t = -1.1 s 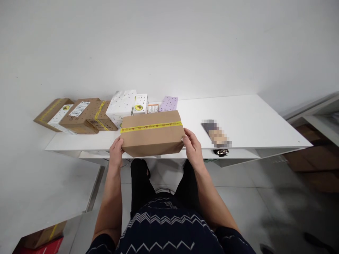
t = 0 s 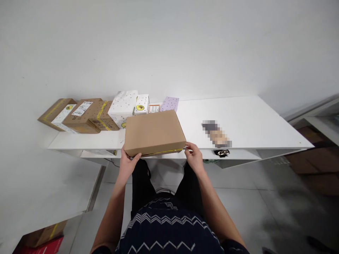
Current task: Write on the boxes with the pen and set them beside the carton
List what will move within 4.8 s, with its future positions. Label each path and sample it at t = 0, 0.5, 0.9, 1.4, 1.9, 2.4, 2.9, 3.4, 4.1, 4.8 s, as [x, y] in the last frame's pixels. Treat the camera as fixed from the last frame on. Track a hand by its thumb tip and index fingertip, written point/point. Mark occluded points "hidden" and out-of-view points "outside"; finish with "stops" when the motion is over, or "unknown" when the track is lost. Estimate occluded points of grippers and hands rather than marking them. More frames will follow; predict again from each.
black pen: hidden hidden [206, 124] [192, 117] [181, 123] [179, 123] [179, 123] [183, 123] hidden hidden
left hand: [139, 153]/[128, 142] [144, 150]/[138, 139] [155, 147]/[154, 140] [157, 148]/[156, 140] stops
right hand: [186, 149]/[183, 144] [182, 139]/[181, 138] [204, 129]/[205, 127] [186, 118]/[186, 119] [174, 123]/[172, 126] [172, 123]/[170, 127] [172, 123]/[170, 127] [176, 122]/[174, 125] unknown

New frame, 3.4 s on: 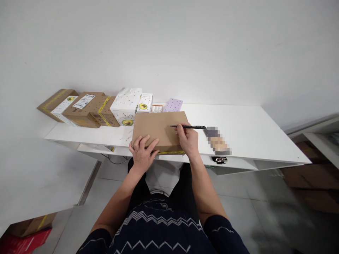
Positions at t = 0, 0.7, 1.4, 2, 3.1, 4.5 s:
smartphone with picture on its case: [218, 141] [218, 141] [214, 138] [220, 153] [162, 155] [166, 148]

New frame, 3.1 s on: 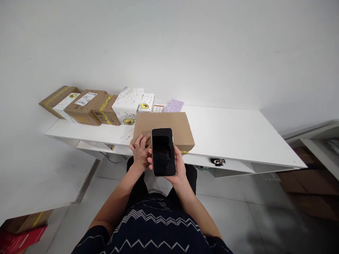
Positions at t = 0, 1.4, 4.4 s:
large brown carton with yellow tape: [164, 128] [163, 130] [237, 108]
smartphone with picture on its case: [164, 152] [167, 146] [205, 143]
left hand: [151, 147]/[154, 141] [156, 149]/[155, 143] [182, 117]/[177, 107]
right hand: [172, 146]/[155, 147] [176, 140]/[159, 139] [239, 124]/[241, 121]

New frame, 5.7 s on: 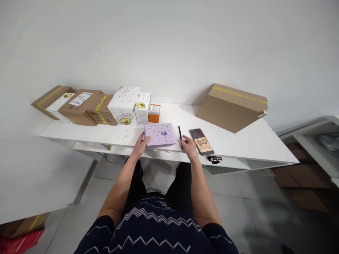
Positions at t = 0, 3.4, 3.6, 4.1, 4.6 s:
black pen: [181, 137] [188, 137] [184, 145] [184, 141] [181, 138]
left hand: [149, 136]/[145, 132] [152, 146]/[150, 135] [152, 149]/[151, 140] [148, 141]/[148, 135] [150, 139]/[149, 134]
right hand: [181, 141]/[181, 137] [180, 143]/[179, 137] [178, 146]/[176, 144] [178, 143]/[176, 141] unknown

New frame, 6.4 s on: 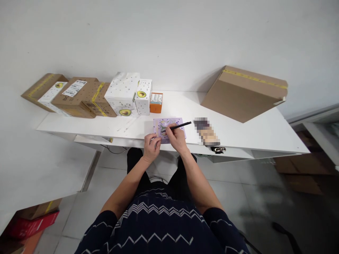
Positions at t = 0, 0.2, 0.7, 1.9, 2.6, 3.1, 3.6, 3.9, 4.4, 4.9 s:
black pen: [176, 126] [201, 123] hidden hidden hidden hidden hidden hidden [181, 131] [181, 131]
smartphone with picture on its case: [207, 132] [207, 132] [207, 132] [162, 154] [162, 152] [162, 152] [179, 145] [205, 132] stops
right hand: [167, 127]/[166, 130] [190, 120]/[187, 123] [185, 133]/[186, 132] [172, 146]/[155, 147] [172, 145]/[155, 145] [173, 145]/[155, 143] [187, 140]/[177, 136] [200, 135]/[206, 130] [184, 132]/[192, 119] [170, 137]/[169, 116]

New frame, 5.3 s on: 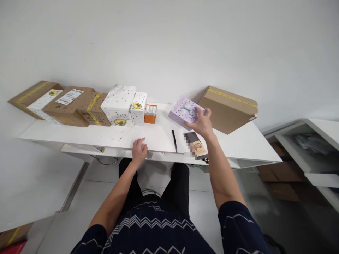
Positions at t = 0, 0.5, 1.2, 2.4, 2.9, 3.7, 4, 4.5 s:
black pen: [174, 141] [174, 141] [174, 141] [173, 139] [173, 139] [171, 139] [167, 140] [165, 141]
purple patterned box: [186, 113] [208, 122] [211, 125] stops
small orange box: [150, 114] [150, 114] [150, 115] [151, 142] [150, 140] [150, 139] [155, 142] [154, 142]
left hand: [145, 144]/[145, 139] [147, 146]/[149, 142] [148, 149]/[150, 145] [151, 150]/[140, 135] [150, 147]/[138, 133] [150, 152]/[140, 132] [150, 144]/[145, 135] [146, 137]/[149, 135]
right hand: [184, 124]/[195, 109] [212, 130]/[220, 117] [150, 121]/[150, 105] [173, 142]/[174, 142] [173, 139]/[174, 141] [171, 139]/[173, 141] [167, 141]/[170, 142] [164, 141]/[167, 143]

